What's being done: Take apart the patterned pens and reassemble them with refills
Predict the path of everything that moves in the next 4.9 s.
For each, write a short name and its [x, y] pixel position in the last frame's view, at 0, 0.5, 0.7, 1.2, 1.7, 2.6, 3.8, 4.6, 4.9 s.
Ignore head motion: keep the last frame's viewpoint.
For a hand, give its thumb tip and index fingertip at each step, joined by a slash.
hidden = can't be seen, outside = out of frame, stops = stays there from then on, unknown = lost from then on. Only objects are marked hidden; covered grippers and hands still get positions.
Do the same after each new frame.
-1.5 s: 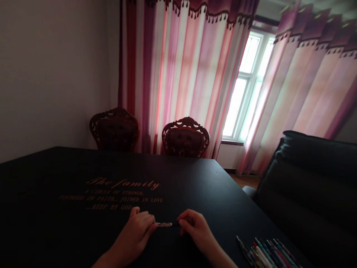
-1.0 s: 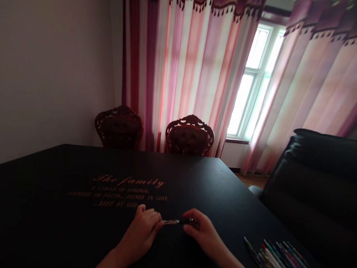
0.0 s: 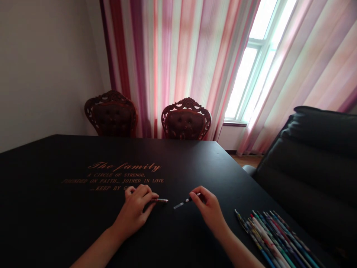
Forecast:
black pen grip section: [192, 198] [179, 205] [188, 200] [179, 205] [173, 214] [171, 211] [191, 198] [191, 196] [187, 198]
pen ink refill: [180, 205] [166, 206] [174, 205] [168, 210] hidden hidden [170, 209] [162, 201] [167, 202]
left hand: [152, 202]/[158, 198] [158, 208]/[162, 204] [158, 208]/[162, 204] [158, 204]/[164, 200] [166, 211]/[173, 209] [164, 208]/[170, 208] [160, 211]/[161, 211] [156, 201]/[155, 205] [158, 204]/[157, 207]
right hand: [191, 192]/[192, 198] [181, 206]/[178, 205] [188, 197]/[185, 199] [180, 206]/[179, 203] [176, 217]/[176, 214] [176, 212]/[177, 219] [195, 200]/[192, 198] [194, 198]/[190, 196] [190, 201]/[188, 199]

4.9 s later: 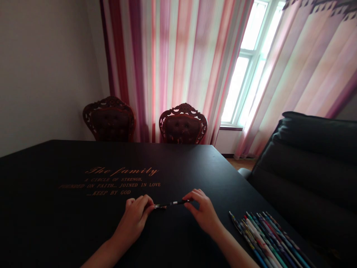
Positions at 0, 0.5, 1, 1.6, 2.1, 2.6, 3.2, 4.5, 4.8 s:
patterned pen barrel: [157, 207] [157, 207] [152, 199] [160, 205] [162, 210] [162, 209] [161, 213] [158, 188] [160, 192]
black pen grip section: [183, 201] [181, 202] [187, 198] [182, 202] [180, 208] [179, 206] [179, 213] [177, 194] [178, 195]
pen ink refill: [163, 205] [164, 202] [171, 198] hidden hidden hidden hidden hidden hidden
left hand: [154, 207]/[154, 210] [154, 209]/[156, 197] [147, 201]/[148, 201] [153, 207]/[154, 206] [155, 211]/[157, 210] [154, 212]/[156, 211] [155, 214]/[156, 212] [155, 189]/[157, 187] [154, 190]/[155, 188]
right hand: [186, 204]/[183, 202] [184, 205]/[182, 203] [190, 200]/[187, 198] [186, 204]/[183, 201] [183, 198]/[185, 217] [178, 206]/[180, 213] [181, 207]/[181, 211] [179, 196]/[178, 197] [180, 196]/[179, 196]

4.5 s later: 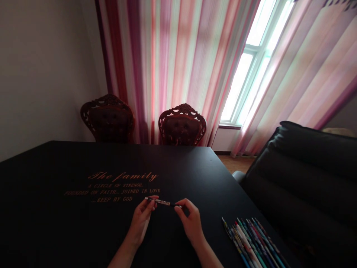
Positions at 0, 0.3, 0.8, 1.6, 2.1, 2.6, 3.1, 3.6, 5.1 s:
patterned pen barrel: [158, 201] [160, 204] [154, 209] [185, 204] hidden hidden hidden hidden hidden
black pen grip section: [175, 205] [176, 205] [167, 209] [200, 221] hidden hidden hidden hidden hidden
bunch of patterned pens: [252, 242] [252, 242] [252, 242] [252, 242] [251, 241] [241, 235] [226, 226] [165, 187] [164, 189]
left hand: [155, 201]/[157, 197] [155, 202]/[155, 199] [145, 201]/[141, 210] [140, 197]/[151, 192] [144, 200]/[151, 194] [145, 200]/[150, 193] [147, 199]/[151, 193] [148, 198]/[145, 191] [156, 196]/[154, 187]
right hand: [177, 207]/[176, 207] [178, 207]/[177, 207] [167, 213]/[169, 210] [200, 224]/[198, 224] [237, 254]/[253, 240] [243, 255]/[250, 229] [241, 248]/[227, 217] [175, 196]/[167, 183] [241, 250]/[251, 236]

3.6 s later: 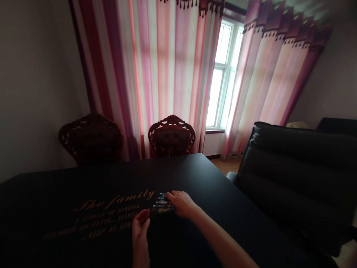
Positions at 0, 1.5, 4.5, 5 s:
left hand: [149, 218]/[145, 211] [158, 214]/[153, 205] unknown
right hand: [177, 210]/[167, 198] [249, 251]/[255, 233] outside outside

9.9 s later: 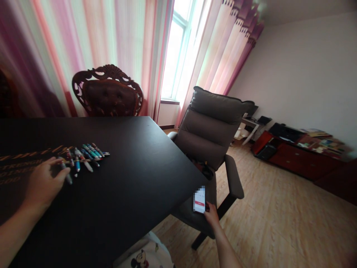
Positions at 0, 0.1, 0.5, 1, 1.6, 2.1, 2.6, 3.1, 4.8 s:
bunch of patterned pens: [83, 158] [83, 158] [83, 158] [83, 158] [83, 158] [81, 160] [79, 157] [78, 159] [61, 155]
left hand: [69, 167]/[63, 160] [68, 167]/[64, 160] [68, 167]/[67, 161] [69, 167]/[65, 161] [62, 170]/[62, 162] [64, 177]/[67, 163] [65, 179]/[63, 162] [32, 175]/[33, 159] [42, 163]/[51, 152]
right hand: [204, 210]/[203, 203] [203, 208]/[203, 203] [203, 204]/[204, 201] [205, 210]/[204, 203] [194, 161]/[197, 152] [93, 176]/[89, 157] [92, 157]/[89, 157] [103, 150]/[102, 148] [94, 160]/[100, 170]

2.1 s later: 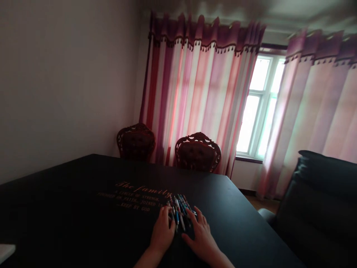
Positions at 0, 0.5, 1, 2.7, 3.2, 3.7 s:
bunch of patterned pens: [180, 210] [179, 206] [180, 208] [182, 205] [193, 203] [193, 203]
white pen with red pattern: hidden hidden hidden [183, 223] [183, 232] [188, 226]
left hand: [172, 223]/[175, 210] [169, 224]/[171, 206] [158, 210]/[161, 197] [169, 205]/[174, 198] unknown
right hand: [188, 235]/[187, 211] [190, 212]/[186, 211] [198, 208]/[196, 205] [196, 219]/[195, 231] [193, 224]/[193, 240] [201, 222]/[197, 237]

